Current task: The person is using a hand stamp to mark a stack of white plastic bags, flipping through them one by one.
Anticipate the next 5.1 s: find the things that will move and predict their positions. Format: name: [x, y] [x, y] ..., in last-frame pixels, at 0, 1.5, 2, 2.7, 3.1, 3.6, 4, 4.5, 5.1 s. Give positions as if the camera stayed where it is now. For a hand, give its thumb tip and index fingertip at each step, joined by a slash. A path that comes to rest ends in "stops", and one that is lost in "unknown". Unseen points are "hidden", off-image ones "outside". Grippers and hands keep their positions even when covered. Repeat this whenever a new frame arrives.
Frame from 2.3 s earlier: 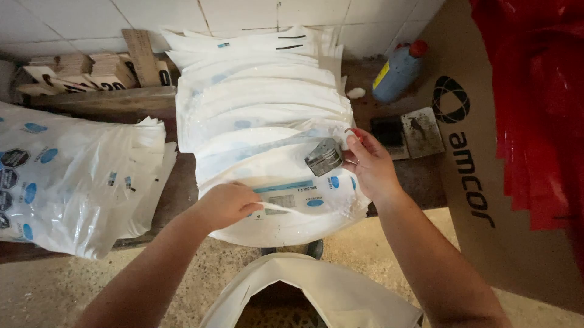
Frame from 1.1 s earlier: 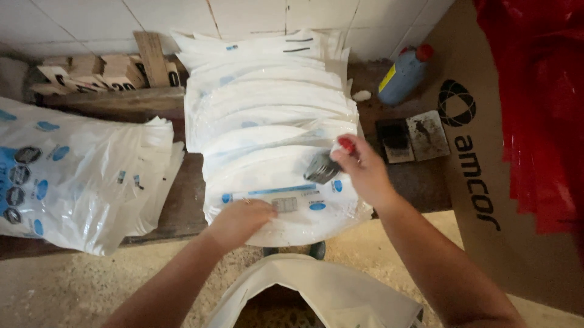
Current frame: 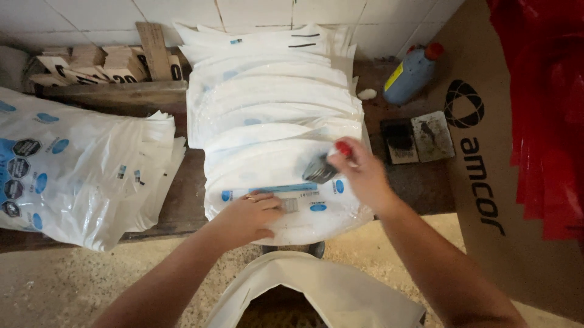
metal hand stamp with red knob: [327, 164] [309, 188] [328, 153] [309, 193] [324, 160] [344, 184] [307, 186] [334, 159] [357, 165]
left hand: [274, 235]/[283, 214] [270, 242]/[284, 188] [272, 217]/[260, 210] [275, 179]/[277, 171] [264, 219]/[259, 218] [270, 194]/[254, 196] [281, 217]/[279, 220] [268, 221]/[259, 214] [278, 205]/[274, 202]
right hand: [333, 157]/[340, 142] [306, 197]/[309, 174] [346, 138]/[348, 129] [308, 200]/[310, 179] [342, 143]/[343, 134] [371, 168]/[369, 153] [305, 194]/[308, 174] [356, 143]/[353, 139] [385, 152]/[380, 144]

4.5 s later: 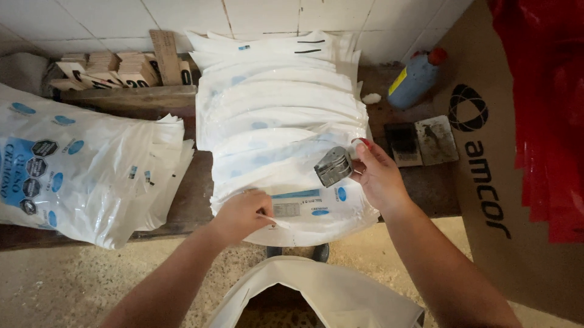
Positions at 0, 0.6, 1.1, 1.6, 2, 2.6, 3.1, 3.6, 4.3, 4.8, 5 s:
metal hand stamp with red knob: [339, 162] [361, 168] [319, 196] [340, 163] [419, 123] [417, 117] [317, 194] [332, 162] [322, 175] [419, 121] [414, 124]
left hand: [274, 223]/[265, 215] [284, 206]/[280, 204] [278, 164]/[270, 162] [273, 235]/[283, 221] [281, 234]/[286, 212] [273, 201]/[265, 198] [285, 210]/[280, 172] [275, 212]/[273, 208] [283, 238]/[295, 212] [281, 210]/[274, 208] [285, 215]/[269, 208]
right hand: [361, 146]/[357, 143] [389, 154]/[384, 147] [318, 205]/[322, 181] [354, 152]/[356, 139] [423, 122]/[435, 104] [426, 112]/[437, 99] [313, 203]/[317, 182] [351, 148]/[352, 140] [322, 170]/[327, 154] [428, 118]/[440, 100] [420, 122]/[430, 106]

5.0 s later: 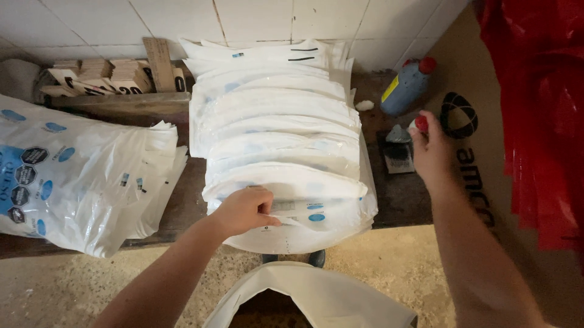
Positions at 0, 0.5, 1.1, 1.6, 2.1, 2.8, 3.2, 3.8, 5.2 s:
metal hand stamp with red knob: [407, 131] [408, 125] [317, 187] [339, 197] [322, 183] [329, 173] [325, 197] [356, 159] [312, 204]
left hand: [279, 222]/[262, 215] [271, 186]/[268, 179] [270, 235]/[273, 225] [265, 192]/[261, 188] [270, 252]/[282, 226] [282, 219]/[267, 221] [273, 172]/[271, 167] [276, 234]/[276, 231] [275, 257]/[289, 213]
right hand: [413, 130]/[423, 113] [416, 123]/[429, 107] [321, 184]/[326, 166] [352, 195]/[357, 171] [331, 174]/[336, 159] [352, 162]/[348, 156] [323, 208]/[329, 183] [372, 146]/[373, 134] [312, 214]/[313, 191]

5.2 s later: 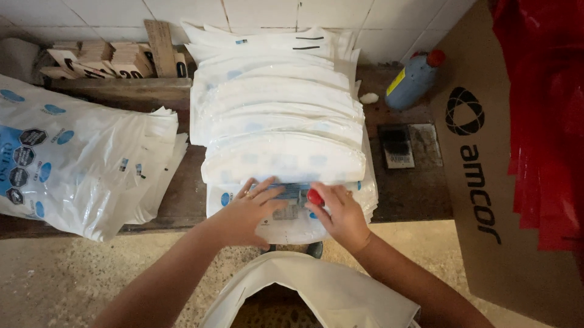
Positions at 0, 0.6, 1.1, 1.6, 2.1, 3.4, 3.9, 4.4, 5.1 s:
metal hand stamp with red knob: [310, 196] [343, 179] [321, 186] [381, 134] [404, 129] [329, 165] [312, 199] [326, 169] [405, 124]
left hand: [272, 248]/[287, 204] [267, 173]/[265, 168] [275, 263]/[290, 226] [272, 207]/[265, 202] [277, 197]/[258, 205] [271, 227]/[275, 225] [262, 147]/[259, 142] [268, 236]/[275, 228] [271, 191]/[256, 198]
right hand: [310, 206]/[312, 184] [369, 162]/[366, 148] [325, 183]/[328, 168] [402, 125]/[408, 113] [408, 130]/[416, 113] [352, 152]/[349, 141] [312, 208]/[314, 186] [338, 155]/[340, 142] [413, 126]/[421, 109]

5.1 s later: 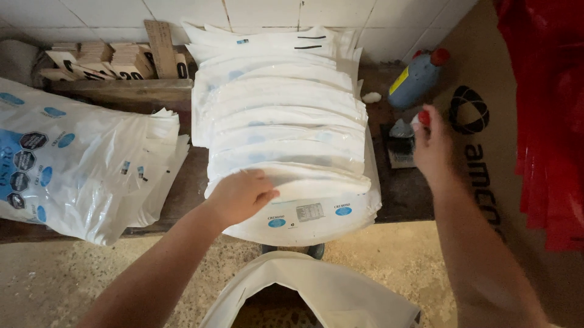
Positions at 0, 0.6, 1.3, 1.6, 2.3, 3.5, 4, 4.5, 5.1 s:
metal hand stamp with red knob: [410, 125] [398, 130] [346, 170] [371, 165] [340, 153] [402, 123] [335, 154] [322, 169] [417, 113]
left hand: [276, 193]/[261, 200] [291, 218]/[289, 170] [282, 233]/[293, 221] [281, 189]/[280, 187] [302, 223]/[300, 196] [278, 155]/[275, 155] [286, 211]/[290, 200] [277, 151]/[275, 145] [282, 192]/[279, 186]
right hand: [418, 126]/[426, 109] [417, 126]/[423, 110] [366, 158]/[363, 145] [397, 155]/[392, 140] [350, 147]/[357, 129] [425, 113]/[428, 99] [343, 150]/[348, 130] [323, 176]/[326, 154] [428, 111]/[440, 90]

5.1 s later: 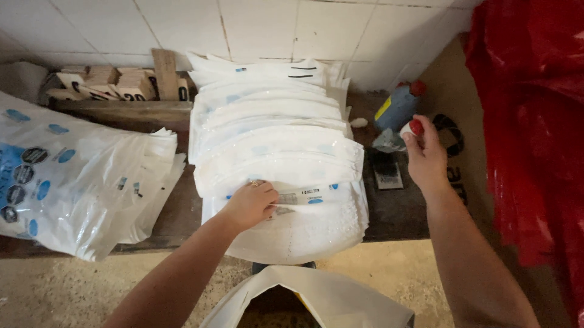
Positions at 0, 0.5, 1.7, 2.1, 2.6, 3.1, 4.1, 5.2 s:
metal hand stamp with red knob: [398, 137] [396, 147] [314, 184] [345, 168] [346, 188] [353, 191] [323, 164] [329, 160]
left hand: [273, 210]/[271, 204] [273, 182]/[270, 183] [272, 234]/[273, 208] [275, 215]/[268, 212] [272, 206]/[268, 208] [269, 206]/[266, 204] [275, 239]/[276, 218] [271, 237]/[274, 217]
right hand: [407, 135]/[417, 117] [402, 146]/[410, 130] [318, 190]/[319, 167] [362, 170]/[367, 147] [365, 190]/[369, 168] [369, 191]/[372, 171] [343, 150]/[337, 143] [351, 150]/[343, 147]

